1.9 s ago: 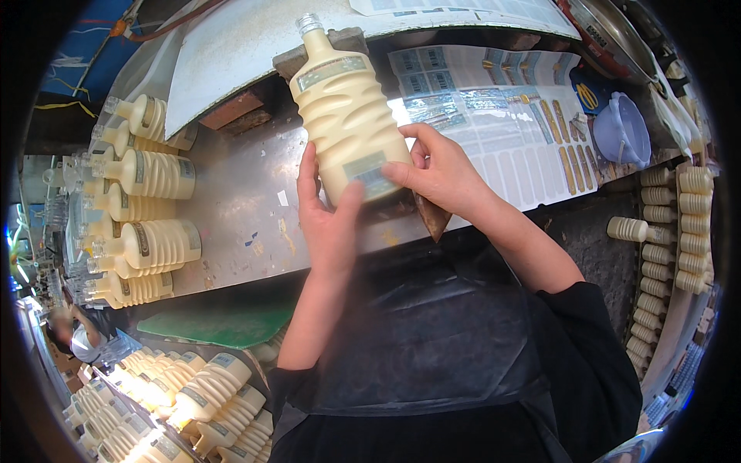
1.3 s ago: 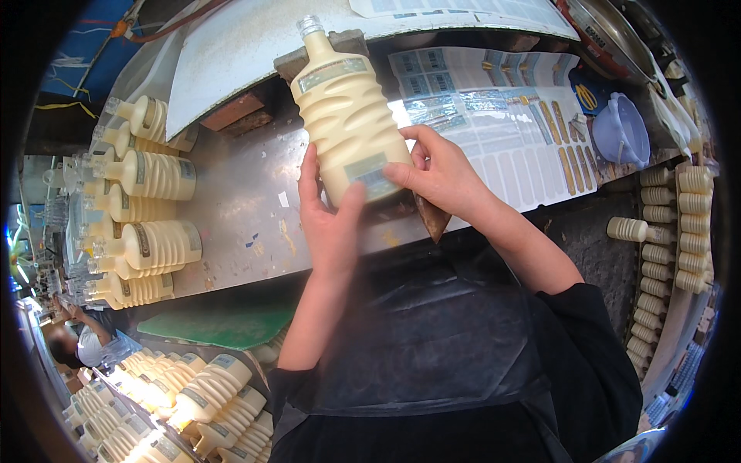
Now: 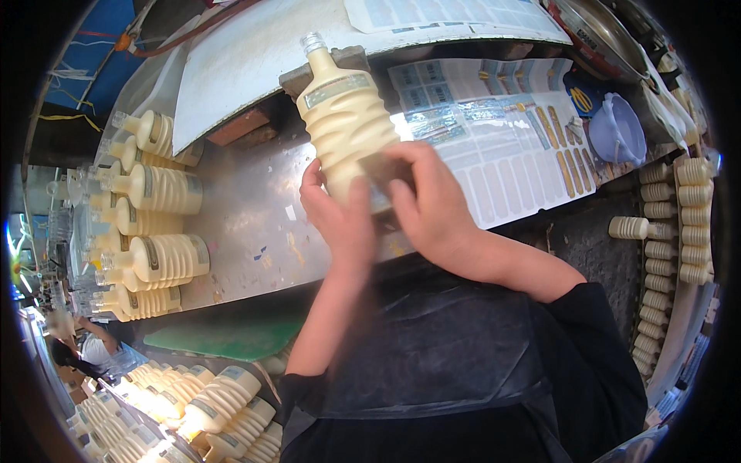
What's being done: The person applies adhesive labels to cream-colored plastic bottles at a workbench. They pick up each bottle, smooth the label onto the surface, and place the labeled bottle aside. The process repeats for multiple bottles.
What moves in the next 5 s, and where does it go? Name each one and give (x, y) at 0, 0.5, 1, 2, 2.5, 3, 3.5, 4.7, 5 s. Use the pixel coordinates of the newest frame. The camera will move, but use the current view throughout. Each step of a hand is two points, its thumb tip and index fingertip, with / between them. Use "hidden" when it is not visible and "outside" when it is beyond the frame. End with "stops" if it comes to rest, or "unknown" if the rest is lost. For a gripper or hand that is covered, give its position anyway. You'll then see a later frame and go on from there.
brown flat scraper: (386, 169) (427, 150) (414, 160) (387, 181) (421, 145) (389, 100) (438, 101) (546, 210) (543, 250)
left hand: (359, 180)/(317, 162) (349, 174)/(320, 160) (320, 173)/(321, 160) (363, 201)/(321, 165) (361, 202)/(322, 167) (368, 213)/(327, 177) (364, 207)/(319, 174) (410, 218)/(418, 210) (434, 214)/(452, 207)
right hand: (400, 183)/(393, 152) (420, 163)/(416, 139) (374, 247)/(374, 241) (391, 193)/(395, 165) (424, 144)/(425, 120) (390, 85)/(394, 74) (442, 86)/(440, 76) (558, 174)/(558, 164) (553, 218)/(552, 197)

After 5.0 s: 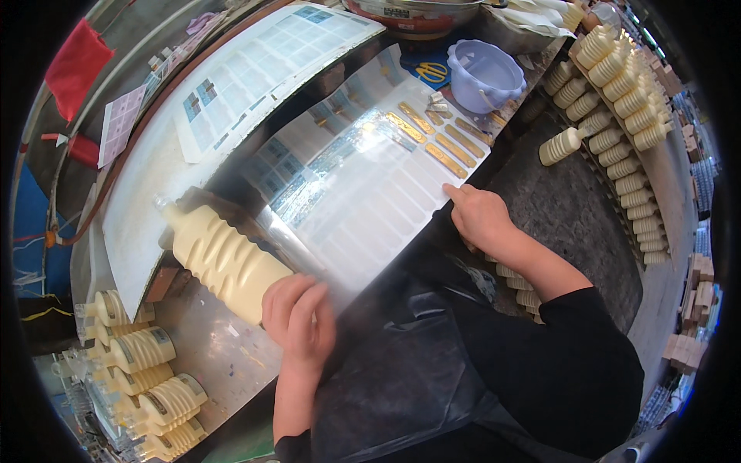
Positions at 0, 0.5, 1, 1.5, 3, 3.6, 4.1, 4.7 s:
brown flat scraper: (468, 240) (481, 212) (482, 222) (476, 209) (267, 242) (263, 249) (268, 233) (267, 246)
gold strip label: (446, 161) (448, 163) (451, 167) (451, 172) (197, 238) stops
left hand: (318, 292)/(322, 285) (338, 264)/(340, 261) (360, 252)/(360, 241) (362, 241)/(357, 230) (198, 257)/(199, 268) (190, 260)/(183, 259) (194, 246)/(190, 242) (196, 243)/(192, 241)
right hand: (461, 205)/(449, 186) (465, 184)/(465, 180) (458, 193)/(455, 167) (452, 178)/(446, 174) (219, 214)/(229, 216) (217, 218)/(226, 218) (219, 205)/(218, 203) (213, 227)/(218, 214)

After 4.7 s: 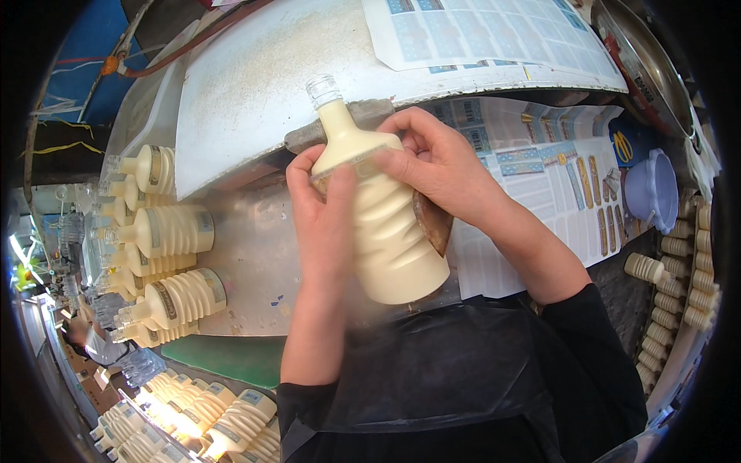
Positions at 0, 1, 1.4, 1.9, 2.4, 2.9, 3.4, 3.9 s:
brown flat scraper: (433, 222) (431, 217) (432, 216) (442, 208) (436, 216) (438, 225) (439, 210) (433, 145)
right hand: (378, 159)/(383, 141) (380, 145)/(381, 140) (380, 147)/(383, 141) (393, 130)/(382, 135) (383, 146)/(381, 139) (381, 159)/(386, 139) (398, 139)/(390, 133) (436, 129)/(435, 109)

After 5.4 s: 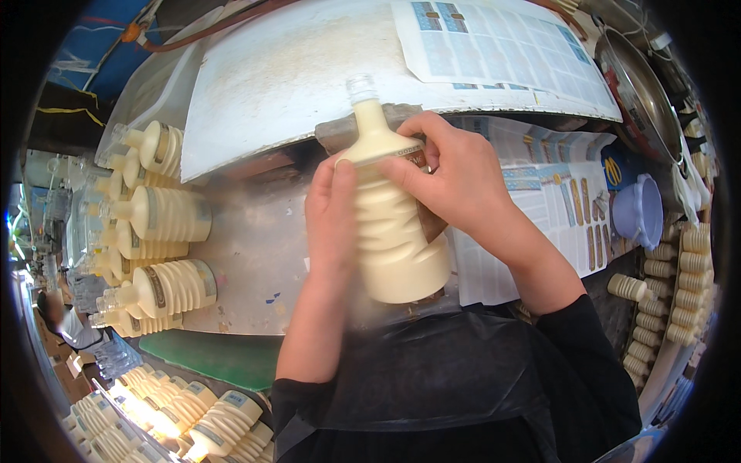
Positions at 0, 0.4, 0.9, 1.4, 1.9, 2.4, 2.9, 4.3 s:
brown flat scraper: (432, 218) (442, 213) (438, 217) (439, 218) (455, 211) (457, 208) (444, 219) (450, 199)
left hand: (341, 161)/(359, 155) (324, 162)/(357, 151) (352, 163)/(359, 153) (316, 166)/(346, 152) (321, 171)/(349, 154) (326, 167)/(355, 155) (326, 165)/(360, 156) unknown
right hand: (391, 163)/(408, 136) (395, 161)/(408, 138) (395, 166)/(413, 141) (393, 167)/(413, 144) (415, 146)/(415, 138) (421, 143)/(393, 142) (402, 147)/(390, 152) (444, 142)/(429, 142)

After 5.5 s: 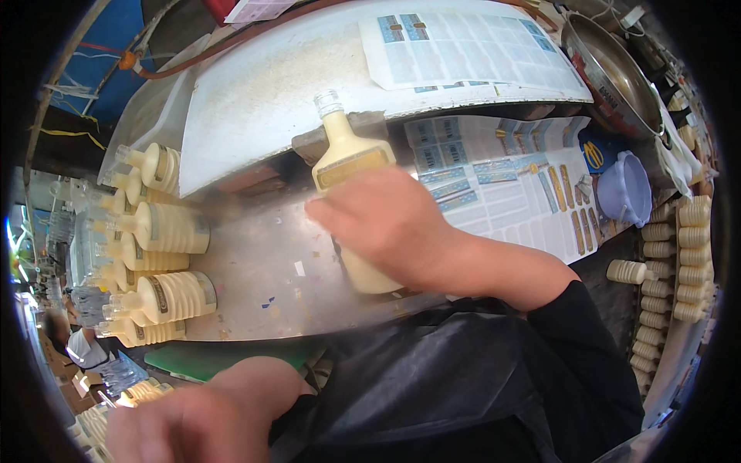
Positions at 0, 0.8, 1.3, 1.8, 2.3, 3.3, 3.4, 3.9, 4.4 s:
brown flat scraper: hidden (394, 125) (328, 132) (329, 135) (313, 138) (322, 128) (297, 147) (370, 129) (406, 148)
left hand: outside (314, 173)/(324, 161) (319, 170)/(331, 161) (305, 177)/(334, 161) (297, 178)/(335, 162) (306, 179)/(326, 157) (307, 178)/(327, 161) (320, 172)/(341, 165) (361, 214)/(324, 173)
right hand: (348, 217)/(325, 199) (401, 117)/(394, 93) (348, 135)/(335, 103) (345, 145)/(329, 108) (333, 150)/(316, 121) (334, 143)/(327, 117) (312, 156)/(307, 140) (383, 120)/(371, 100) (406, 129)/(394, 117)

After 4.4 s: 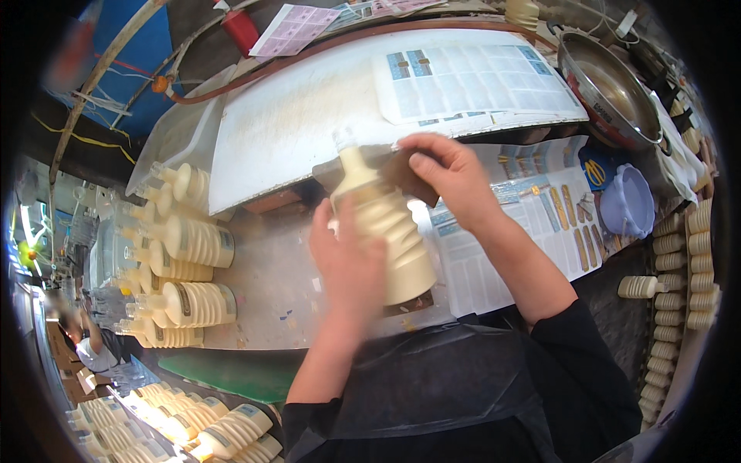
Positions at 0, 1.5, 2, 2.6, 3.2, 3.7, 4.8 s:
brown flat scraper: (411, 175) (446, 120) (466, 135) (470, 177) (471, 241) hidden (454, 300)
blue label with gold emblem: (419, 63) (422, 62) (428, 70) (445, 104) (425, 193) (398, 287) (393, 279)
left hand: (372, 233)/(339, 197) (396, 260)/(342, 218) (396, 255)/(341, 211) (388, 252)/(336, 216) (400, 285)/(349, 243) (380, 268)/(347, 240) (364, 277)/(351, 246)
right hand: (411, 157)/(400, 147) (438, 90)/(436, 88) (453, 96)/(447, 93) (468, 141)/(457, 129) (434, 195)/(434, 190) (444, 281)/(435, 280) (410, 263)/(419, 238)

